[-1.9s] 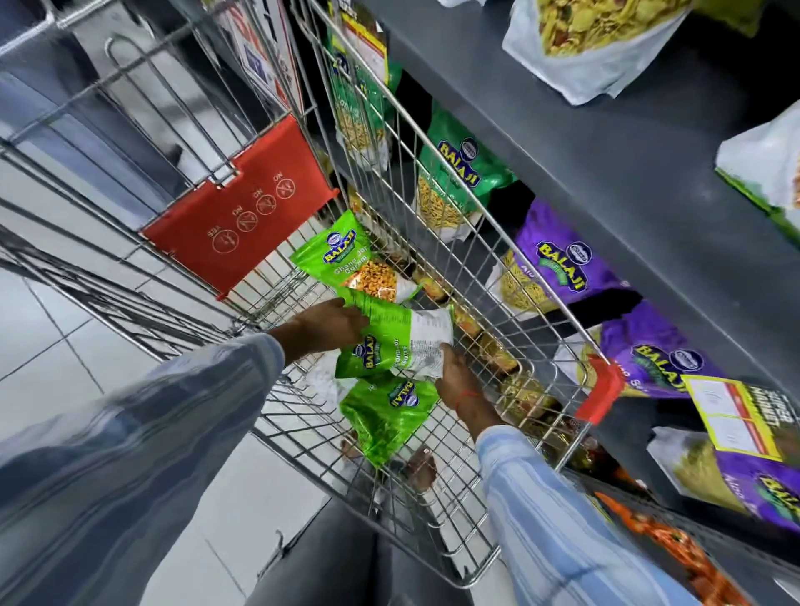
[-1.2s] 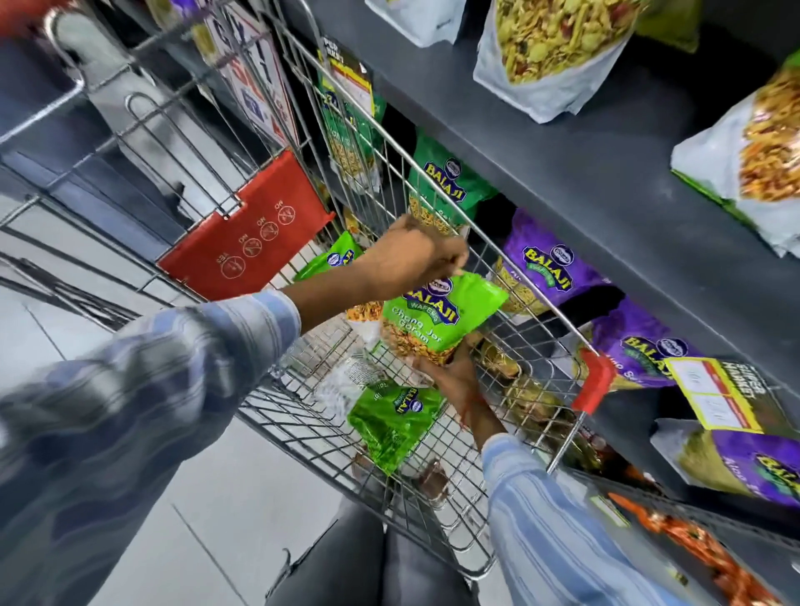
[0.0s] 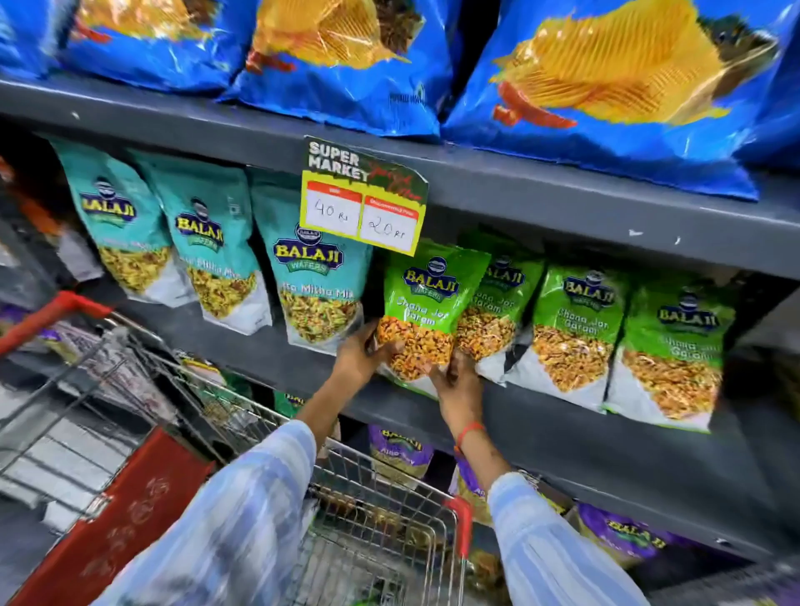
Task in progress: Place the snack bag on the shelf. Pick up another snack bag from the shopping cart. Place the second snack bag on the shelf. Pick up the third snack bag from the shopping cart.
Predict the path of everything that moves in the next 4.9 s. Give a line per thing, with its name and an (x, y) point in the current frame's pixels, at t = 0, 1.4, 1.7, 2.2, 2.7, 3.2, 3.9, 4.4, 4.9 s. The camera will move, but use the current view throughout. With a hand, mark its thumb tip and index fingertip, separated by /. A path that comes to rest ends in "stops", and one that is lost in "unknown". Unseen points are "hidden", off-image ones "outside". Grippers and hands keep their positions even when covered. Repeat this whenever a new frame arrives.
green Balaji Chana Jor Garam snack bag: hidden outside outside outside (352, 535) (504, 371) (518, 342) (526, 332) (526, 332)
left hand: (399, 345)/(388, 325) outside/(272, 601) outside (277, 596)/(265, 596) (325, 465)/(323, 439) (447, 420)/(445, 395) (432, 426)/(424, 401) (223, 528)/(215, 535) (222, 549)/(217, 556)
right hand: (428, 366)/(442, 361) outside (314, 598)/(311, 599) outside/(340, 573) (371, 599)/(363, 546) (491, 438)/(496, 425) (502, 407)/(518, 396) (302, 505)/(307, 494) (297, 526)/(303, 507)

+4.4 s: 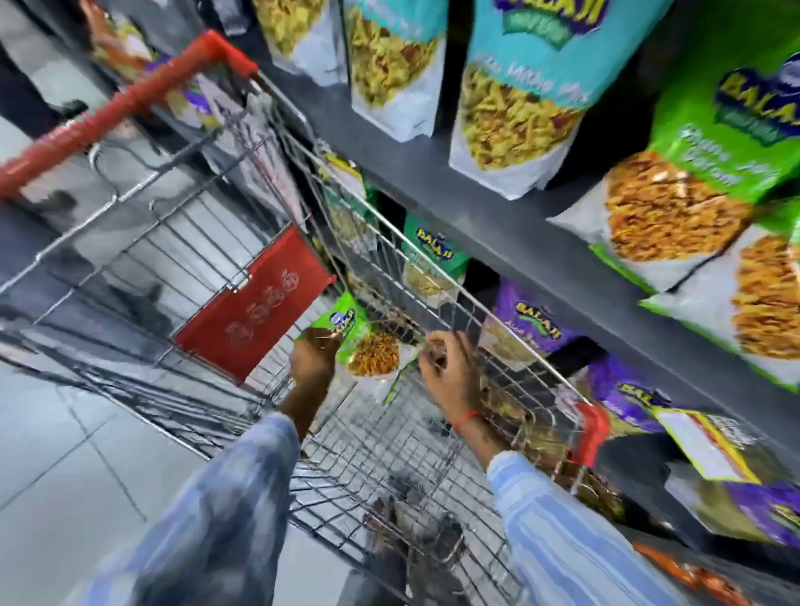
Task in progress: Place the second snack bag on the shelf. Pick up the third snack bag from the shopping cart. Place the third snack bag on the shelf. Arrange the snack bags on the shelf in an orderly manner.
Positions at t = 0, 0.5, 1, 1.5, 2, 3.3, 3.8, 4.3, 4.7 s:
green Balaji Chana Jor Garam snack bag: (360, 344) (353, 342) (368, 349) (481, 340) outside outside outside outside outside
left hand: (342, 340)/(334, 343) (332, 352)/(329, 357) (332, 354)/(339, 357) (426, 345)/(432, 363) outside outside outside outside outside
right hand: (421, 350)/(428, 341) (399, 360)/(405, 345) (404, 385)/(410, 374) (513, 420)/(516, 408) outside outside outside outside outside

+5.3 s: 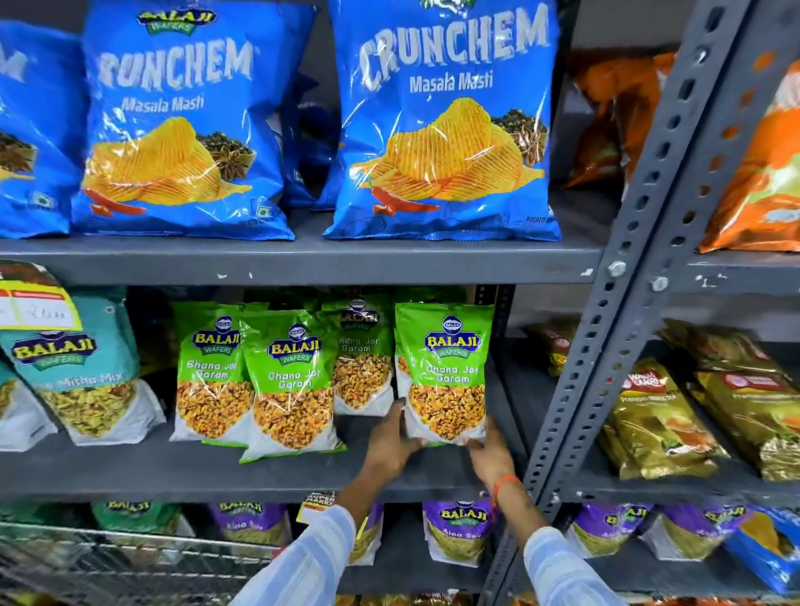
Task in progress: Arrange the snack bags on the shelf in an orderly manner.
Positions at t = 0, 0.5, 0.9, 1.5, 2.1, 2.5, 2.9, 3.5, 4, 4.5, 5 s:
green Balaji Chana Jor Garam snack bag: (212, 372) (212, 372) (212, 372) (212, 372) (212, 372) (212, 372) (212, 372) (212, 372) (212, 372) (223, 370) (251, 384)
green Balaji Chana Jor Garam snack bag: (291, 382) (291, 382) (291, 377) (347, 393) (349, 401) (358, 383) (358, 373) stops
left hand: (426, 442)/(402, 401) (414, 430)/(393, 398) (291, 418)/(245, 404) (331, 407)/(291, 380) (374, 349)/(367, 346) (323, 350)/(304, 324) (332, 436)/(316, 410) (326, 433)/(308, 408) (286, 409)/(274, 394) (199, 419)/(186, 410) (218, 403)/(218, 394)
right hand: (470, 441)/(477, 420) (450, 426)/(462, 388) (325, 417)/(338, 393) (346, 458)/(379, 417) (347, 457)/(381, 411) (359, 443)/(383, 410) (364, 428)/(382, 398) (361, 427)/(382, 396) (315, 411)/(323, 385) (228, 422)/(246, 400) (253, 443)/(286, 404)

